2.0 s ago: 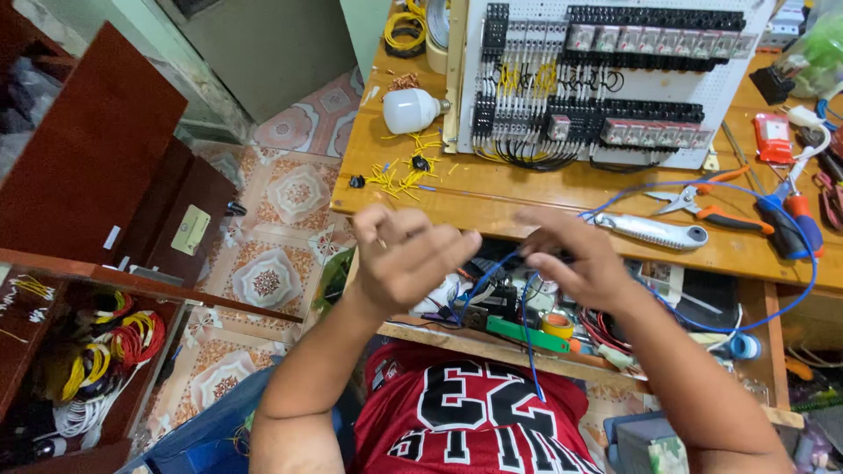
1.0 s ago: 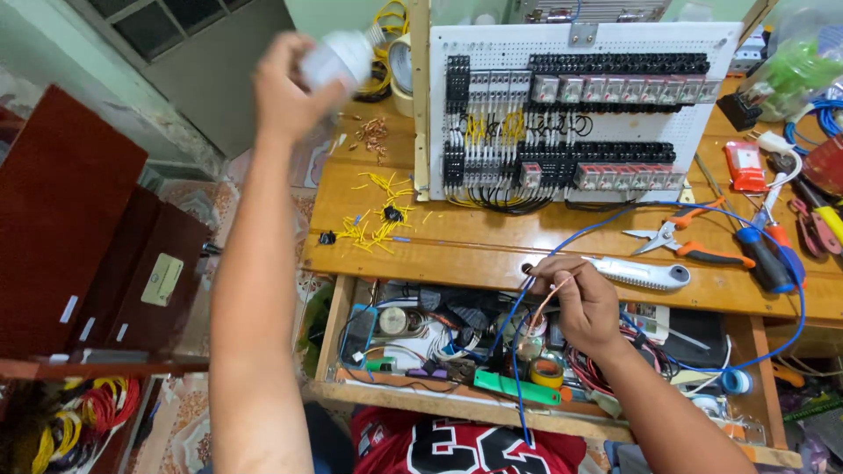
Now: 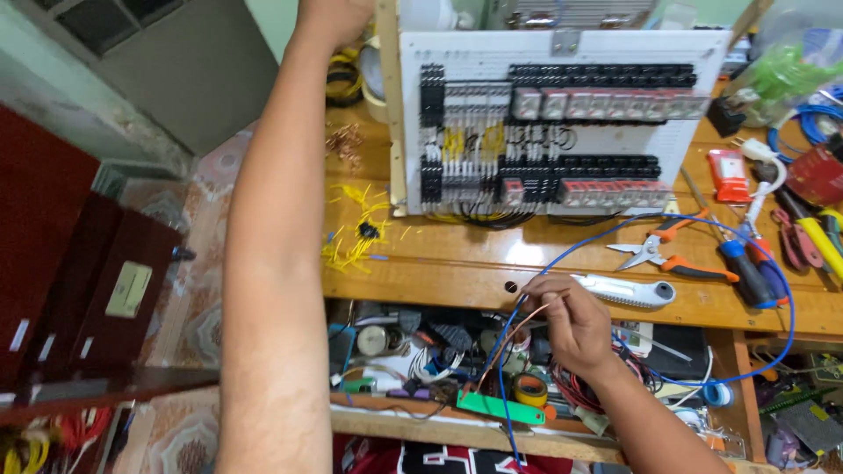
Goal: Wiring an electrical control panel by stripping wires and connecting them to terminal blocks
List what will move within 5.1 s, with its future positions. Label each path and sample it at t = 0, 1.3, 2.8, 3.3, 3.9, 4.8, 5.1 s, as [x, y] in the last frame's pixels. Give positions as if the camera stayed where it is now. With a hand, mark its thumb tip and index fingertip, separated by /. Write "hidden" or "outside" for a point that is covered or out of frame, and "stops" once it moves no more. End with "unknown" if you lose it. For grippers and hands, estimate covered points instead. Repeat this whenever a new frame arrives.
long blue wire with stripped copper end: [599, 232] [621, 244] [620, 249] [615, 251] [606, 252] stops
pile of yellow wire insulation scraps: [358, 230] [369, 221] [374, 221] [348, 217] [366, 226] [375, 215] [375, 222]
left hand: [401, 7]/outside [370, 236]/[346, 181] [396, 255]/[393, 200] [435, 288]/[436, 231] [395, 273]/[387, 211] [400, 234]/[387, 180] [404, 242]/[394, 195]

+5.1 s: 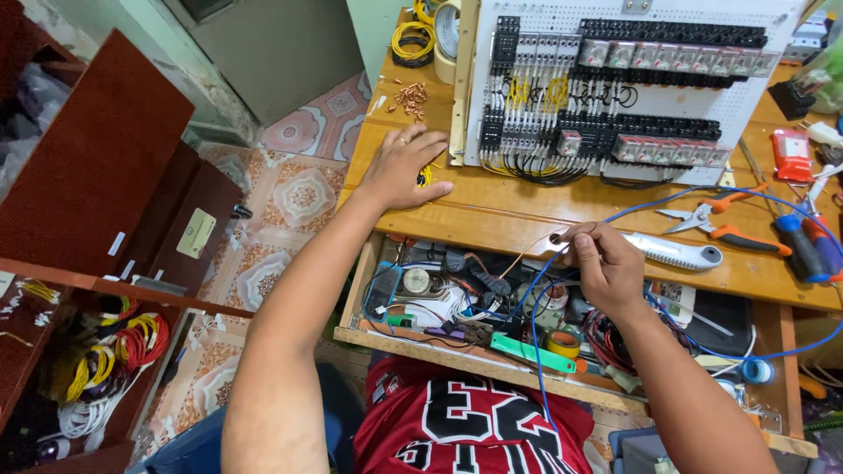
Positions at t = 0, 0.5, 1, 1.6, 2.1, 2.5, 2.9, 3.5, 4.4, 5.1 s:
long blue wire with stripped copper end: [645, 207] [649, 204] [661, 202] [659, 201] [647, 200] [643, 196] [628, 194] [637, 277] [666, 239] [631, 186]
pile of yellow wire insulation scraps: [424, 175] [424, 175] [420, 176] [417, 173] [419, 193] [418, 192] [403, 185] stops
left hand: [451, 189]/[445, 147] [450, 185]/[448, 146] [444, 192]/[439, 152] [432, 171]/[420, 168] [439, 170]/[416, 176] [433, 165]/[407, 176] [354, 95]/[347, 131] [287, 196]/[301, 219] [353, 151]/[370, 164] [363, 144]/[365, 143]
right hand: [581, 232]/[566, 243] [578, 233]/[564, 243] [578, 233]/[565, 242] [575, 233]/[563, 243] [573, 229]/[561, 237] [567, 227]/[555, 237] [575, 228]/[559, 234] [646, 263]/[644, 258] [675, 260]/[671, 271] [608, 226]/[598, 243]

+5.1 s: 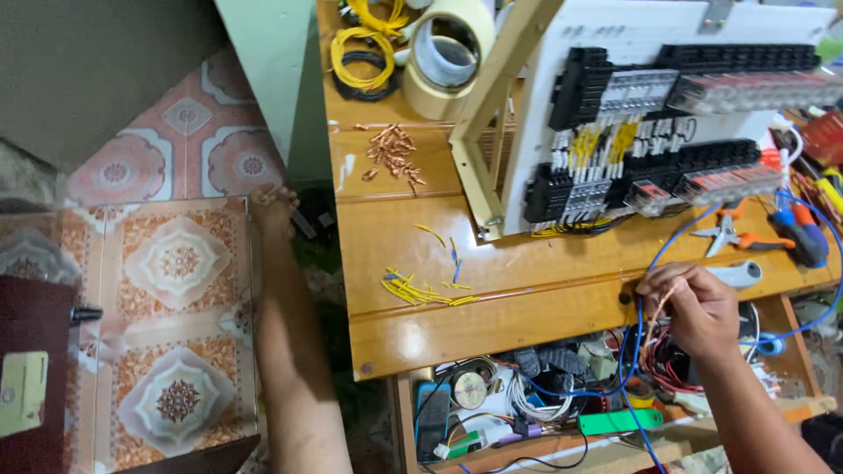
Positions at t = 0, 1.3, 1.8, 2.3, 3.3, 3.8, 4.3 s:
long blue wire with stripped copper end: [685, 228] [683, 228] [712, 232] [748, 242] [749, 245] stops
pile of yellow wire insulation scraps: [419, 284] [419, 284] [419, 284] [439, 251] hidden hidden hidden
left hand: [269, 189]/[271, 187] [258, 180]/[268, 186] [477, 342]/[438, 231] [490, 269]/[477, 225] [481, 271]/[468, 260] [463, 257]/[455, 252] [445, 253]/[408, 204]
right hand: [677, 278]/[657, 291] [666, 277]/[647, 287] [653, 278]/[636, 283] [657, 291]/[644, 299] [662, 295]/[650, 301] stops

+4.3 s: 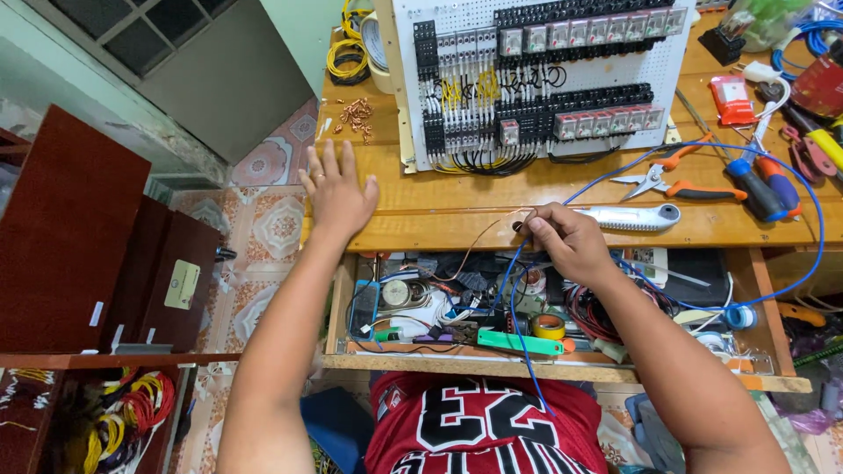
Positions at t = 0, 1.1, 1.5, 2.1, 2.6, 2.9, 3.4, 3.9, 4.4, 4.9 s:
long blue wire with stripped copper end: [603, 178] [603, 181] [609, 181] [618, 178] [623, 175] [618, 177] [614, 177] [614, 178] [611, 180] [608, 182]
pile of yellow wire insulation scraps: hidden [346, 197] [346, 197] [346, 197] [346, 197] [346, 197] [346, 197] [346, 197] [348, 188] [349, 180]
left hand: [371, 182]/[347, 146] [449, 224]/[397, 148] [434, 210]/[423, 177] [467, 271]/[473, 211] [490, 257]/[496, 198] [471, 245]/[469, 190] [453, 269]/[451, 205] [404, 261]/[398, 224] [412, 207]/[339, 153] [366, 176]/[309, 142]

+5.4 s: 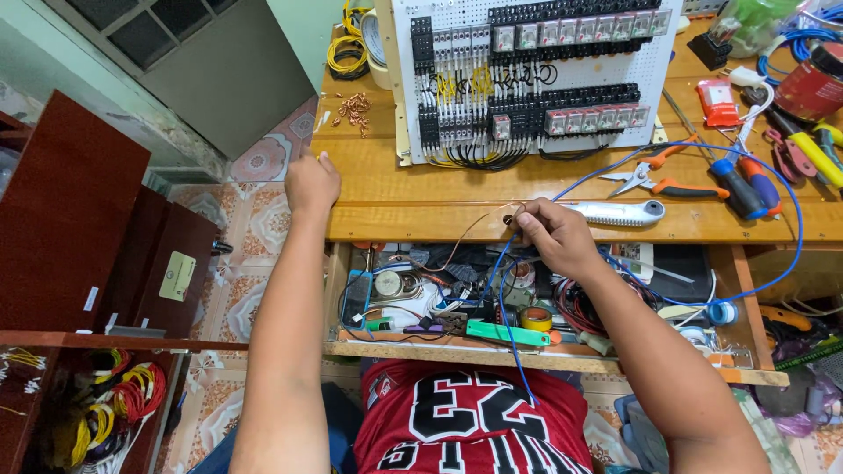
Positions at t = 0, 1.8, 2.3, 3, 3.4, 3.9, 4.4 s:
long blue wire with stripped copper end: [593, 175] [568, 178] [612, 205] [565, 172] [575, 171] [604, 171] [610, 165]
left hand: [326, 157]/[312, 159] [337, 210]/[339, 219] [319, 170]/[323, 182] [285, 150]/[293, 143] [426, 267]/[436, 209] [346, 203]/[343, 157] [324, 228]/[322, 210]
right hand: [519, 216]/[513, 221] [560, 211]/[556, 223] [612, 231]/[620, 230] [553, 206]/[551, 218] [536, 211]/[529, 218] [535, 212]/[527, 218] [526, 215]/[519, 219]

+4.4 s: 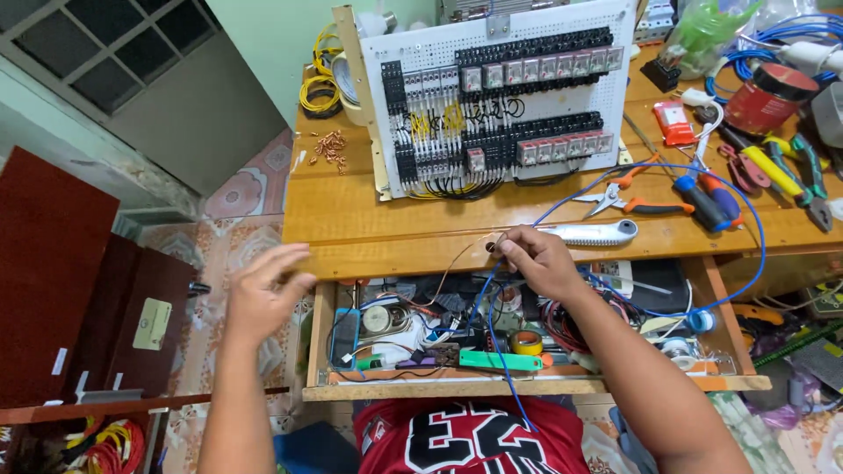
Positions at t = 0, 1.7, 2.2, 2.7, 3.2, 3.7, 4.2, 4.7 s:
long blue wire with stripped copper end: [576, 194] [565, 191] [548, 183] [548, 188] [543, 183] [525, 187] [514, 192] [460, 225]
white utility knife: [587, 234] [587, 234] [587, 234] [587, 234] [587, 234] [560, 232] [563, 207] [496, 221]
left hand: [304, 273]/[301, 255] [317, 432]/[319, 432] [420, 445]/[384, 422] [437, 205]/[442, 178] [450, 214]/[442, 199] [437, 211]/[437, 202] [420, 213]/[416, 211] [415, 222]/[408, 221]
right hand: [502, 245]/[495, 249] [499, 246]/[494, 247] [477, 224]/[474, 218] [448, 205]/[446, 199] [506, 222]/[502, 205] [555, 248]/[550, 223] [548, 219]/[547, 189] [496, 229]/[489, 212]

